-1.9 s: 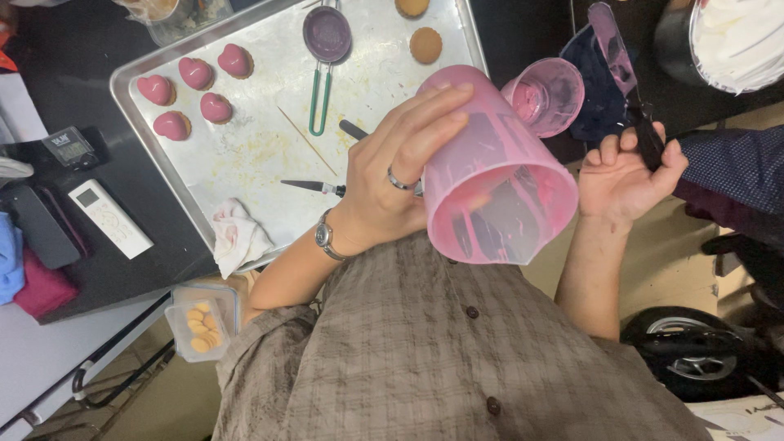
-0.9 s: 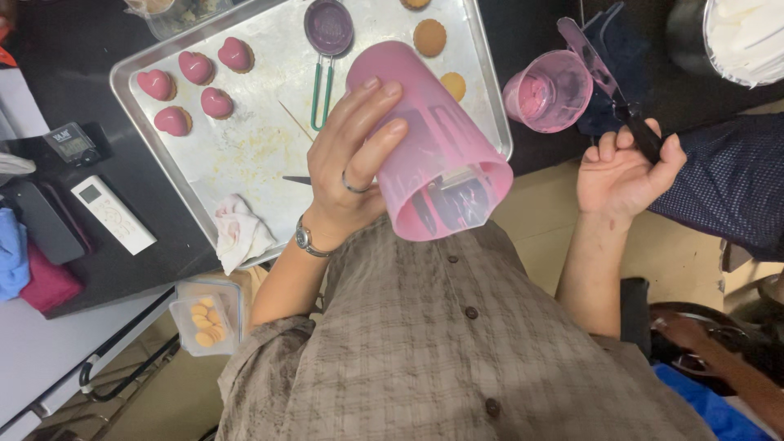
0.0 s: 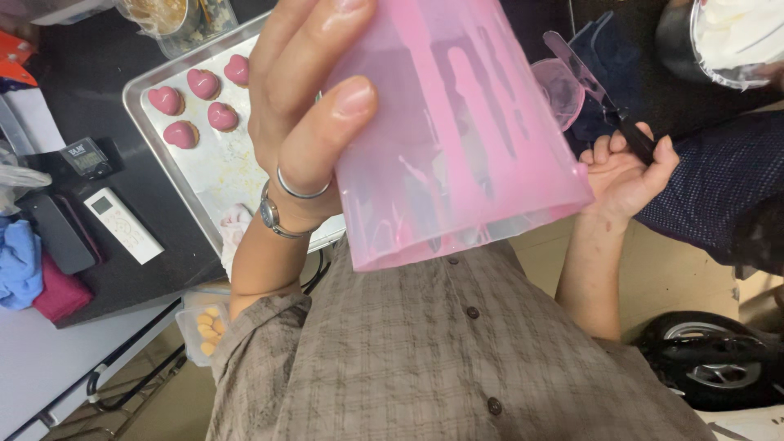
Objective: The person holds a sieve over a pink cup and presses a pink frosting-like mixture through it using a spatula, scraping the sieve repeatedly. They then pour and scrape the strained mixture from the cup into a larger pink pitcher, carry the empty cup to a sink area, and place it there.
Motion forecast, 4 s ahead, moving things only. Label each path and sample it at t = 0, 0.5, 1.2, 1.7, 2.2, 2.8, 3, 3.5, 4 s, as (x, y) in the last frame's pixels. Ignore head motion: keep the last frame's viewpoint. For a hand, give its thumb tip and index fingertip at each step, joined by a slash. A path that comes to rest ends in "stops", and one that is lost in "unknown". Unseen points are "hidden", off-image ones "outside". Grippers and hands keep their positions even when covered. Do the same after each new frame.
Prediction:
clear plastic pitcher with pink glaze: (453, 135) (461, 108) (443, 164) (421, 167) (425, 134) (412, 125) (414, 126) (417, 125) (427, 130)
large black-handled offset spatula: (604, 100) (625, 131) (618, 114) (607, 117) (611, 125) (469, 142) (472, 139) (508, 144) (564, 148)
left hand: (420, 104)/(357, 84) (439, 101)/(352, 25) (451, 193)/(435, 117) (434, 195)/(410, 123) (431, 160)/(405, 97) (420, 152)/(417, 100) (417, 154)/(424, 103) (428, 143)/(380, 81) (437, 155)/(394, 84)
right hand: (672, 144)/(640, 130) (669, 144)/(636, 133) (681, 155)/(649, 142) (679, 155)/(643, 140) (695, 164)/(655, 149) (517, 151)/(518, 144) (522, 128)/(510, 134) (598, 134)/(575, 149) (689, 153)/(664, 152)

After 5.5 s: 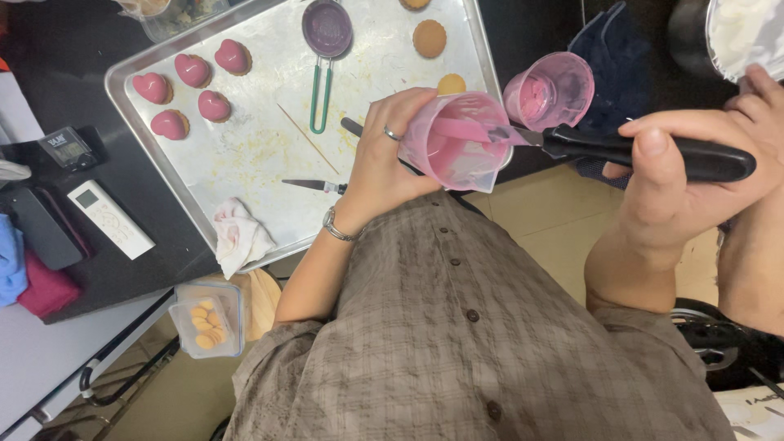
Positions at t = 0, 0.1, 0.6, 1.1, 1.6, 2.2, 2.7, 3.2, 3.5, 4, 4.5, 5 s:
clear plastic pitcher with pink glaze: (453, 141) (455, 140) (449, 145) (449, 147) (450, 146) (438, 125) (439, 128) (432, 126) (447, 136) (431, 151) (414, 163) (366, 150)
large black-handled offset spatula: (564, 141) (566, 139) (581, 116) (624, 108) (661, 111) (574, 144) (570, 144) (630, 146) (667, 120) (653, 121) (645, 125) (622, 113)
left hand: (456, 179)/(431, 93) (456, 180)/(432, 93) (458, 189)/(435, 98) (457, 191)/(434, 98) (455, 189)/(434, 98) (442, 172)/(420, 85) (442, 174)/(421, 88) (437, 170)/(413, 86) (444, 174)/(425, 92) (439, 181)/(420, 113) (428, 187)/(406, 120) (406, 177)/(356, 116)
right hand: (674, 124)/(651, 132) (677, 119)/(653, 131) (697, 65)/(663, 98) (753, 71)/(714, 98) outside/(755, 104) (650, 183)/(646, 153) (627, 168)/(634, 149) (697, 171)/(703, 154) outside/(747, 132) (741, 128)/(712, 141) (721, 126)/(702, 138) (675, 108)/(660, 119)

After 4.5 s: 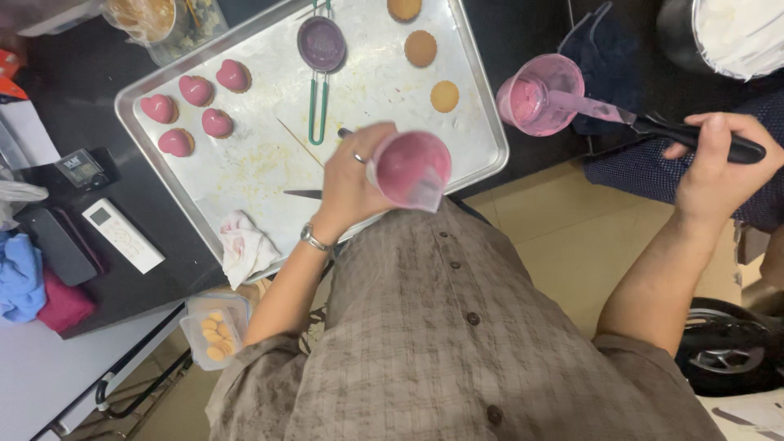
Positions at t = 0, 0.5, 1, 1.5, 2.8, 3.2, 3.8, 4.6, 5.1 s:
clear plastic pitcher with pink glaze: (410, 169) (362, 158) (338, 92) (301, 30) (296, 123) (325, 203) (385, 192) (531, 74) outside
large black-handled offset spatula: (642, 123) (618, 111) (597, 103) (603, 100) (599, 107) (599, 115) (603, 115) (603, 109) (602, 105)
left hand: (425, 192)/(401, 128) (403, 184)/(351, 126) (360, 95)/(278, 62) (269, 2)/outside (278, 186)/(264, 85) (319, 211)/(338, 193) (353, 248)/(411, 133) (537, 59)/(399, 39) outside
right hand: (719, 120)/(700, 133) (670, 104)/(657, 116) (642, 95)/(632, 104) (648, 93)/(640, 100) (640, 97)/(633, 105) (640, 106)/(632, 115) (649, 109)/(641, 118) (677, 108)/(673, 107) (645, 95)/(635, 104)

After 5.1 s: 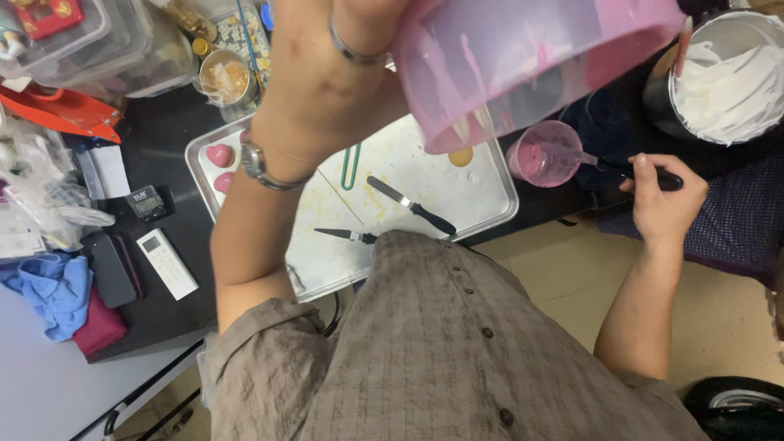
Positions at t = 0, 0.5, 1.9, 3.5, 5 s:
clear plastic pitcher with pink glaze: (521, 55) (376, 45) (481, 159) hidden (435, 185)
large black-handled offset spatula: (603, 164) (585, 160) (625, 170) (603, 161) (593, 179)
left hand: (421, 57)/outside (305, 92)/(295, 28) (472, 213)/(474, 110) unknown
right hand: (640, 156)/(633, 164) (617, 150)/(612, 156) (668, 161)/(659, 171) (645, 153)/(637, 161) (636, 174)/(627, 181)

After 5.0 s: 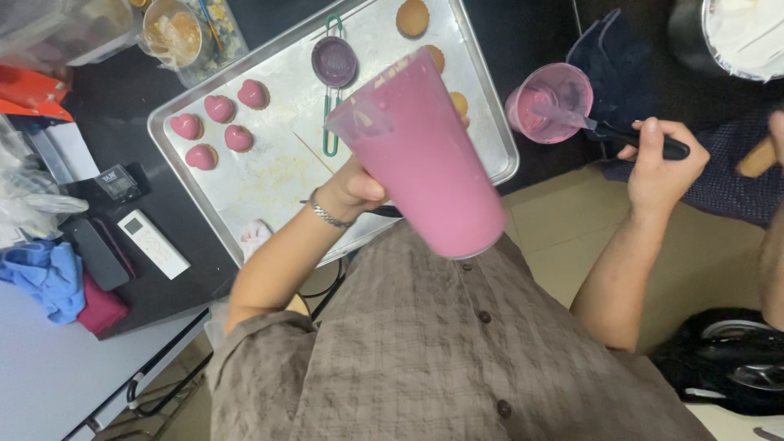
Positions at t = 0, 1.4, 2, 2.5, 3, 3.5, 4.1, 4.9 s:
clear plastic pitcher with pink glaze: (420, 157) (571, 7) (398, 117) (350, 225) (405, 196) (515, 150) (621, 105) (558, 55)
large black-handled offset spatula: (603, 127) (602, 120) (595, 121) (595, 130) (602, 123) (671, 143) (645, 129) (613, 111)
left hand: (380, 192)/(443, 108) outside (326, 167)/(392, 47) (354, 229)/(365, 211) (368, 219)/(433, 157) (523, 182)/(456, 95) (567, 66)/(459, 39) (446, 71)/outside
right hand: (651, 121)/(641, 128) (653, 113)/(643, 120) (644, 114)/(634, 121) (643, 125)/(631, 132) (652, 116)/(641, 126) (671, 120)/(660, 130) (667, 117)/(696, 103) (660, 104)/(646, 112)

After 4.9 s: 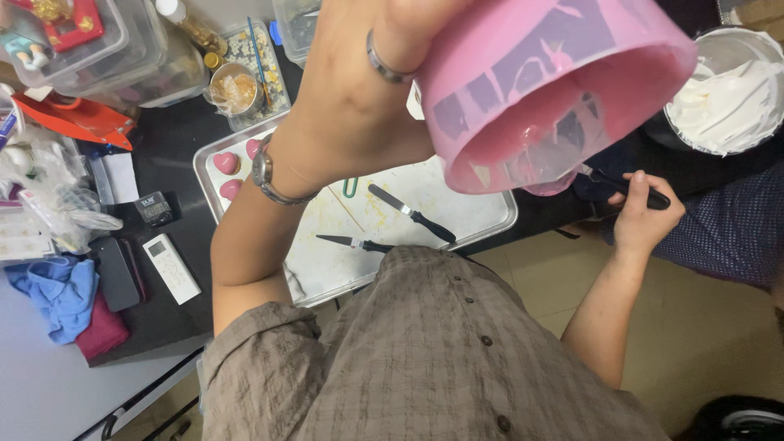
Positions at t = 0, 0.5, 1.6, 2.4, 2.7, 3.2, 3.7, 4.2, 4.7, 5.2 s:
clear plastic pitcher with pink glaze: (545, 86) (476, 188) (434, 183) (476, 219) (469, 209) (443, 164) (431, 149) (465, 157) (478, 167) (476, 175)
large black-handled offset spatula: (600, 176) (600, 181) (624, 190) (536, 189) (544, 181) (545, 189) (504, 218) (489, 198) (522, 162) (531, 151)
left hand: (463, 106)/outside (459, 239)/(464, 125) (436, 210)/(422, 158) (448, 254)/(478, 183) (446, 240)/(460, 167) (462, 187)/(428, 143) (453, 159)/(411, 140) (474, 174)/(448, 126) (488, 197)/(461, 135) (484, 208)/(459, 137)
right hand: (640, 171)/(629, 179) (643, 179)/(633, 187) (670, 195)/(667, 200) (572, 210)/(560, 188) (567, 198)/(566, 180) (575, 199)/(584, 187) (530, 253)/(548, 228) (502, 223)/(504, 209) (550, 160)/(553, 161) (544, 143)/(562, 146)

